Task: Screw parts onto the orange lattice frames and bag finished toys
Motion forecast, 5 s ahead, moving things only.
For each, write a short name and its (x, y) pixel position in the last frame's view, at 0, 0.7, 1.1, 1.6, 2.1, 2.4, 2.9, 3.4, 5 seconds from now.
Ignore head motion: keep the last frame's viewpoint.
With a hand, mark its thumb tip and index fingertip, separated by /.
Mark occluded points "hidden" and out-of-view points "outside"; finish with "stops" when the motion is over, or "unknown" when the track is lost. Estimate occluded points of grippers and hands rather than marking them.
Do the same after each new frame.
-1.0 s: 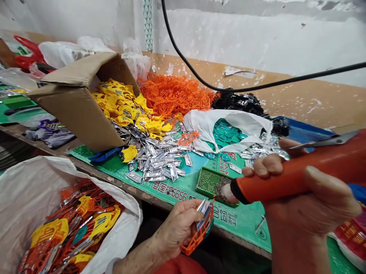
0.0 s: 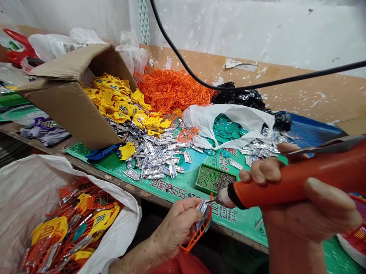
orange electric screwdriver: (303, 180) (302, 188) (302, 181) (303, 158) (270, 157) (268, 156) (262, 156) (265, 154) (281, 174)
orange lattice toy frame with teal and silver parts: (199, 225) (199, 224) (197, 225) (188, 212) (193, 210) (193, 210) (194, 210) (193, 208) (194, 207)
left hand: (207, 215)/(210, 215) (205, 219)/(208, 222) (206, 221)/(213, 223) (192, 199)/(187, 205) (194, 202)/(192, 202) (194, 205)/(193, 204) (194, 204)/(194, 206) (192, 203)/(191, 204) (195, 199)/(194, 199)
right hand: (305, 178)/(284, 150) (281, 190)/(274, 159) (269, 192)/(268, 162) (273, 158)/(283, 142) (242, 155)/(250, 146) (239, 154)/(244, 149) (236, 154)/(241, 153) (238, 153)/(247, 147) (259, 179)/(256, 155)

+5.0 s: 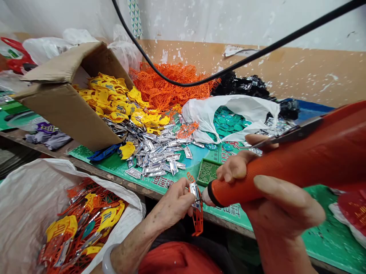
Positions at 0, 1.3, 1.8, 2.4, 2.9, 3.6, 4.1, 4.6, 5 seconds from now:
orange electric screwdriver: hidden hidden hidden hidden (341, 131) outside stops
orange lattice toy frame with teal and silver parts: (196, 203) (189, 203) (193, 199) (190, 191) (182, 197) (184, 203) (180, 202) (160, 189) (145, 179)
left hand: (197, 195)/(196, 195) (191, 191)/(190, 193) (193, 186)/(191, 193) (184, 179)/(187, 178) (176, 173)/(185, 182) (188, 188)/(190, 183) (182, 191)/(183, 185) (160, 178)/(164, 168) (140, 163)/(145, 153)
right hand: (258, 174)/(255, 148) (215, 190)/(225, 160) (282, 167)/(288, 138) (272, 155)/(279, 138) (273, 132)/(287, 133) (224, 146)/(225, 141) (222, 150)/(222, 146) (155, 136)/(156, 131) (162, 135)/(158, 130)

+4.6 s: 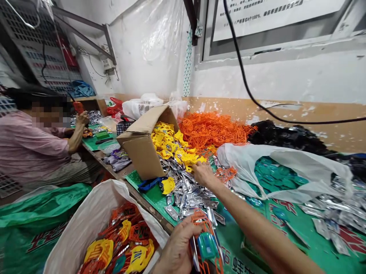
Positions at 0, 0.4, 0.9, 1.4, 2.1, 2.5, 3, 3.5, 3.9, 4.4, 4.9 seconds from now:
orange lattice toy frame with teal and silver parts: (206, 244) (191, 224) (213, 231) (232, 250) (225, 241) (223, 238) (227, 239) outside outside outside outside
yellow plastic toy hood: hidden (201, 179) (225, 233) (239, 251) (265, 266) (260, 262) (263, 265) (234, 241) (240, 255) (241, 262) (242, 268)
left hand: (207, 229)/(208, 217) (190, 206)/(190, 194) (214, 232)/(218, 209) (220, 263)/(233, 227) outside/(264, 258) outside/(260, 252) outside/(262, 257) (237, 251)/(234, 264) (242, 251)/(241, 264) (242, 256)/(243, 263) outside
right hand: (193, 175)/(194, 169) (204, 177)/(199, 170) (218, 258)/(209, 214) outside/(233, 222) outside/(258, 239) outside/(252, 236) outside/(255, 240) (238, 249)/(226, 226) (241, 256)/(230, 246) (244, 254)/(229, 243) (246, 268)/(235, 247)

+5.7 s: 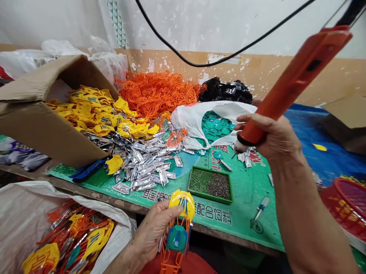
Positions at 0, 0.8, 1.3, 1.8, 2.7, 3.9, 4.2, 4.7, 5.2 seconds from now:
orange electric screwdriver: (286, 90) (238, 142) (234, 144) (235, 146) (254, 168) hidden hidden (279, 152) (245, 148)
orange lattice toy frame with teal and silver parts: (176, 240) (184, 239) (185, 239) (185, 239) (185, 244) (183, 247) (182, 248) (180, 244) (183, 241)
yellow plastic toy hood: (182, 204) (190, 205) (190, 205) (190, 205) (189, 208) (187, 210) (185, 211) (184, 208) (187, 206)
left hand: (187, 207)/(189, 209) (194, 207)/(197, 209) (195, 206)/(198, 208) (195, 207)/(197, 209) (194, 209)/(197, 211) (193, 213)/(197, 215) (191, 215)/(195, 218) (189, 210)/(192, 212) (193, 208)/(195, 210)
right hand: (250, 116)/(256, 105) (213, 147)/(220, 140) (212, 150)/(218, 146) (211, 152)/(217, 145) (229, 167)/(236, 140) (211, 184)/(218, 154) (204, 190)/(213, 162) (234, 152)/(250, 126) (216, 151)/(227, 136)

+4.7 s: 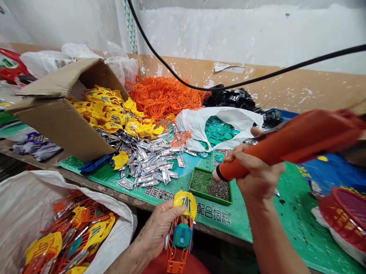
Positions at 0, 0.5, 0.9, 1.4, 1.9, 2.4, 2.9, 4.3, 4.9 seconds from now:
orange electric screwdriver: (274, 148) (248, 148) (241, 148) (241, 148) (266, 168) (259, 173) (259, 176) hidden (244, 151)
right hand: (236, 152)/(252, 130) (219, 152)/(230, 138) (215, 152)/(225, 138) (215, 153)/(223, 142) (238, 174)/(244, 154) (224, 183)/(236, 160) (217, 185)/(229, 158) unknown

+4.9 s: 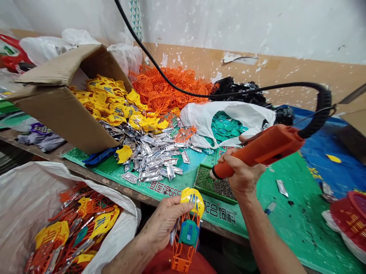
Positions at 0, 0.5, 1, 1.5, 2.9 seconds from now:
orange electric screwdriver: (257, 150) (256, 151) (289, 168) (280, 178) (277, 186)
left hand: (198, 205)/(199, 208) (191, 195)/(197, 205) (190, 196)/(196, 203) (191, 199)/(193, 206) (192, 200)/(192, 205)
right hand: (226, 154)/(235, 148) (223, 154)/(234, 143) (260, 168)/(270, 144) (244, 187)/(254, 165) (222, 191)/(239, 160)

